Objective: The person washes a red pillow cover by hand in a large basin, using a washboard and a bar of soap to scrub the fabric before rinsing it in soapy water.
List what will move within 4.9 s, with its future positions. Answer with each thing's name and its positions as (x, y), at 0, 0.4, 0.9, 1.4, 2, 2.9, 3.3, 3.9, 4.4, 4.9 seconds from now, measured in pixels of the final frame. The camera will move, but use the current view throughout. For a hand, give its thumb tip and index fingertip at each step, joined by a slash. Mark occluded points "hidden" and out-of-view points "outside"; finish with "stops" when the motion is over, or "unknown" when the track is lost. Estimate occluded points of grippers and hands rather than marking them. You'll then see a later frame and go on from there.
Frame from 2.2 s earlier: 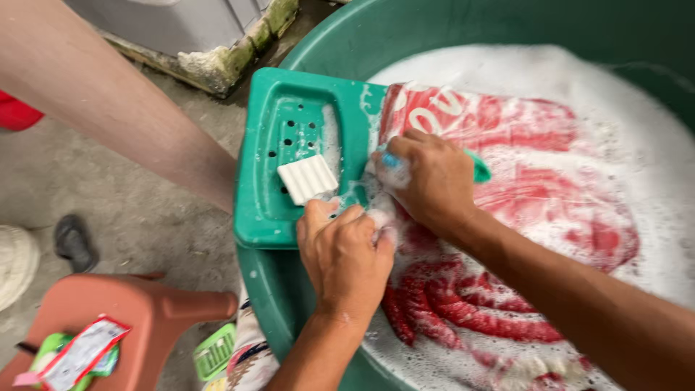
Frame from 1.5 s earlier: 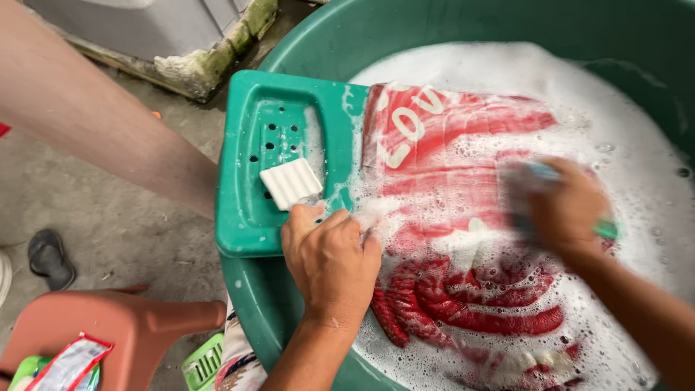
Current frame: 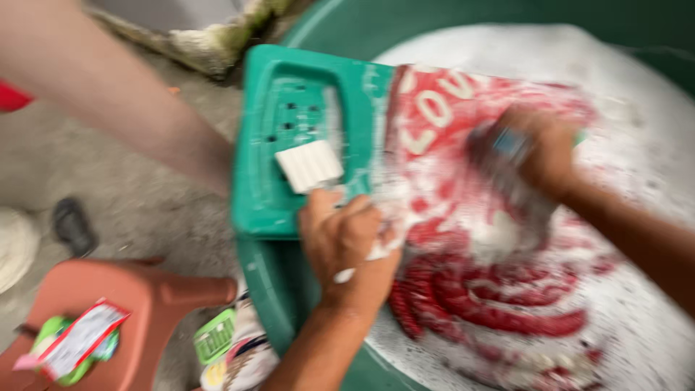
red pillow cover: (494, 217) (487, 208) (493, 214) (469, 219) (460, 240) (469, 231) (465, 227) (474, 223) (476, 224) (484, 219)
green plastic washboard: (317, 141) (307, 149) (310, 154) (269, 146) (281, 147) (280, 146) (276, 141) (279, 139) stops
blue-green scrubbing cloth: (507, 152) (476, 194) (608, 173) (598, 219) (424, 117) (381, 150) (551, 161) (430, 197) (396, 175) (404, 213)
left hand: (389, 220)/(387, 219) (389, 214)/(384, 220) (392, 229)/(387, 213) (352, 202)/(283, 181) (341, 215)/(319, 199) (338, 224)/(319, 198) (334, 224)/(317, 196) (340, 214)/(322, 194) stops
right hand: (489, 150)/(501, 125) (479, 178)/(482, 160) (579, 139)/(618, 168) (566, 196)/(585, 188) (399, 106)/(415, 100) (389, 155)/(389, 129) (529, 149)/(541, 142) (445, 184)/(454, 176) (419, 183)/(434, 170) (436, 216)/(447, 192)

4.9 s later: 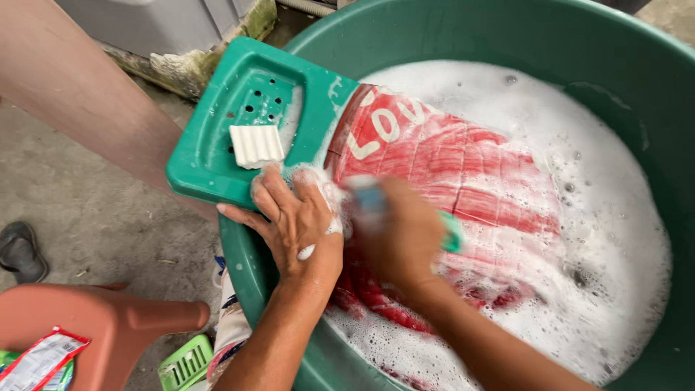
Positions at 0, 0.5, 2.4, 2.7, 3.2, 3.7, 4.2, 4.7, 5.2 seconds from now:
red pillow cover: (440, 206) (430, 211) (433, 217) (435, 213) (439, 222) (445, 213) (451, 210) (438, 208) (455, 207)
green plastic washboard: (264, 125) (267, 127) (275, 127) (275, 126) (287, 127) (281, 125) (288, 120) (278, 123) (296, 121)
blue-green scrubbing cloth: (371, 203) (385, 210) (443, 192) (504, 163) (398, 122) (539, 192) (496, 126) (434, 203) (363, 199)
left hand: (313, 197)/(294, 177) (321, 210)/(300, 181) (322, 203)/(310, 183) (325, 204)/(309, 184) (330, 210)/(313, 184) (329, 205)/(312, 187) (335, 199)/(313, 174) (330, 204)/(309, 182) (337, 197)/(324, 202)
right hand: (400, 206)/(410, 185) (396, 198)/(402, 194) (427, 205)/(417, 205) (498, 139)/(510, 134) (401, 116)/(395, 115) (538, 169)/(541, 168) (494, 109)/(504, 96) (433, 212)/(446, 192) (361, 209)/(379, 206)

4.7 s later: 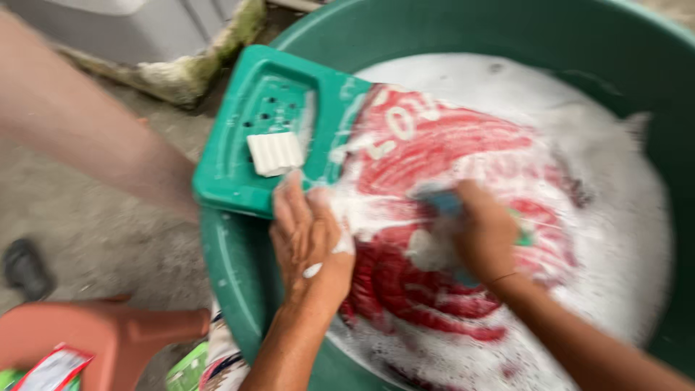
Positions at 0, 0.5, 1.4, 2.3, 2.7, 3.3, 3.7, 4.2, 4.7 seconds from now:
red pillow cover: (451, 212) (467, 209) (460, 221) (447, 234) (452, 226) (448, 229) (454, 227) (454, 222) (459, 219)
green plastic washboard: (286, 133) (303, 128) (299, 130) (297, 119) (297, 117) (293, 116) (298, 117) (290, 110) (292, 107)
blue-green scrubbing cloth: (445, 206) (373, 205) (346, 172) (415, 120) (433, 98) (394, 113) (428, 97) (455, 112) (462, 175)
left hand: (341, 212)/(319, 190) (346, 204)/(333, 207) (349, 194)/(341, 215) (315, 184)/(306, 193) (319, 191)/(310, 195) (317, 203)/(309, 201) (319, 201)/(311, 202) (314, 205)/(306, 209) (315, 199)/(299, 201)
right hand: (444, 215)/(457, 195) (371, 214)/(390, 211) (365, 158)/(372, 149) (408, 110)/(422, 108) (422, 91)/(430, 80) (393, 115)/(401, 89) (423, 88)/(434, 74) (437, 120)/(447, 109) (460, 171)/(468, 168)

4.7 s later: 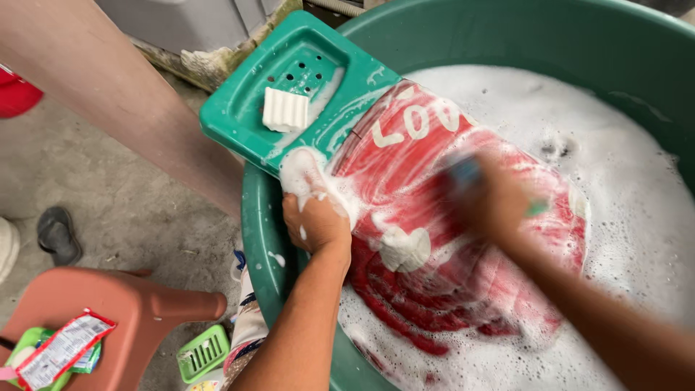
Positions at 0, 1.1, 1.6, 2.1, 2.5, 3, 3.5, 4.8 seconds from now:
red pillow cover: (456, 217) (462, 215) (452, 220) (441, 217) (447, 224) (460, 224) (460, 223) (466, 212)
green plastic washboard: (302, 98) (314, 93) (312, 96) (308, 96) (309, 104) (317, 98) (326, 99) (326, 91)
blue-green scrubbing cloth: (464, 176) (378, 182) (417, 102) (285, 89) (332, 98) (501, 142) (441, 103) (422, 237)
left hand: (317, 187)/(302, 188) (359, 155)/(331, 123) (344, 161)/(320, 131) (342, 157)/(321, 134) (341, 167)/(327, 144) (357, 159)/(334, 131) (356, 159)/(341, 129) (378, 165)/(370, 147)
right hand: (462, 172)/(470, 169) (374, 179)/(377, 168) (414, 98)/(419, 75) (282, 133)/(279, 75) (320, 112)/(302, 85) (479, 141)/(492, 131) (424, 87)/(447, 84) (432, 220)/(426, 208)

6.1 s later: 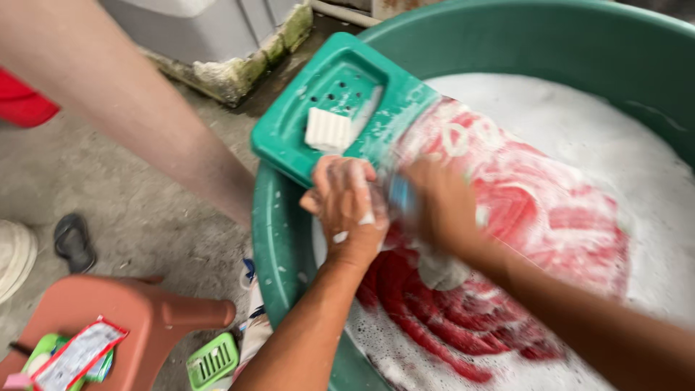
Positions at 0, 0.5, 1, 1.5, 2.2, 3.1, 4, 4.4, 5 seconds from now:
red pillow cover: (489, 239) (485, 231) (487, 230) (468, 236) (471, 251) (502, 225) (457, 223) (445, 223) (443, 216)
green plastic washboard: (343, 112) (329, 112) (333, 110) (322, 112) (305, 138) (305, 138) (261, 119) stops
blue-green scrubbing cloth: (400, 198) (425, 259) (458, 249) (508, 195) (630, 272) (632, 247) (620, 257) (473, 164) (520, 194)
left hand: (375, 184)/(366, 174) (373, 179)/(360, 174) (374, 177)/(363, 170) (365, 182)/(357, 163) (446, 153)/(435, 165) (424, 140)/(425, 94) (348, 185)/(324, 181) (354, 179)/(320, 174) (354, 182)/(340, 186)
right hand: (413, 196)/(417, 179) (425, 264)/(427, 252) (469, 232)/(465, 223) (514, 173)/(504, 166) (598, 233)/(605, 251) (624, 212)/(666, 205) (623, 241)/(616, 234) (472, 134)/(470, 127) (527, 179)/(525, 177)

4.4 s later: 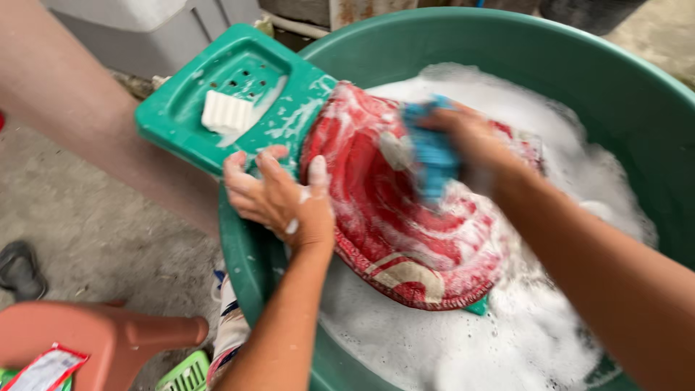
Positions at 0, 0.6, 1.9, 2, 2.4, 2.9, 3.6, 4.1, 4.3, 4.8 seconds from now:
red pillow cover: (407, 201) (408, 200) (422, 213) (421, 214) (416, 206) (414, 213) (424, 209) (430, 213) (418, 209) (413, 211)
green plastic washboard: (241, 106) (242, 111) (256, 126) (255, 128) (249, 131) (255, 129) (252, 133) (261, 129) (254, 130) (255, 131)
blue-green scrubbing cloth: (431, 150) (478, 181) (339, 147) (338, 165) (394, 201) (395, 146) (324, 127) (359, 129) (415, 152) (400, 146)
left hand: (323, 161)/(292, 156) (324, 166)/(312, 170) (331, 194)/(312, 175) (335, 200)/(317, 182) (327, 192)/(315, 182) (335, 198)/(319, 183) (326, 188)/(318, 185) (336, 185)/(326, 182) (331, 186)/(324, 184) (330, 190)/(318, 183)
right hand: (427, 122)/(427, 117) (482, 167)/(482, 166) (349, 142)/(340, 119) (338, 166)/(334, 150) (386, 189)/(381, 183) (385, 128)/(387, 117) (343, 126)/(349, 101) (355, 120)/(366, 93) (421, 136)/(429, 127) (395, 122)/(390, 124)

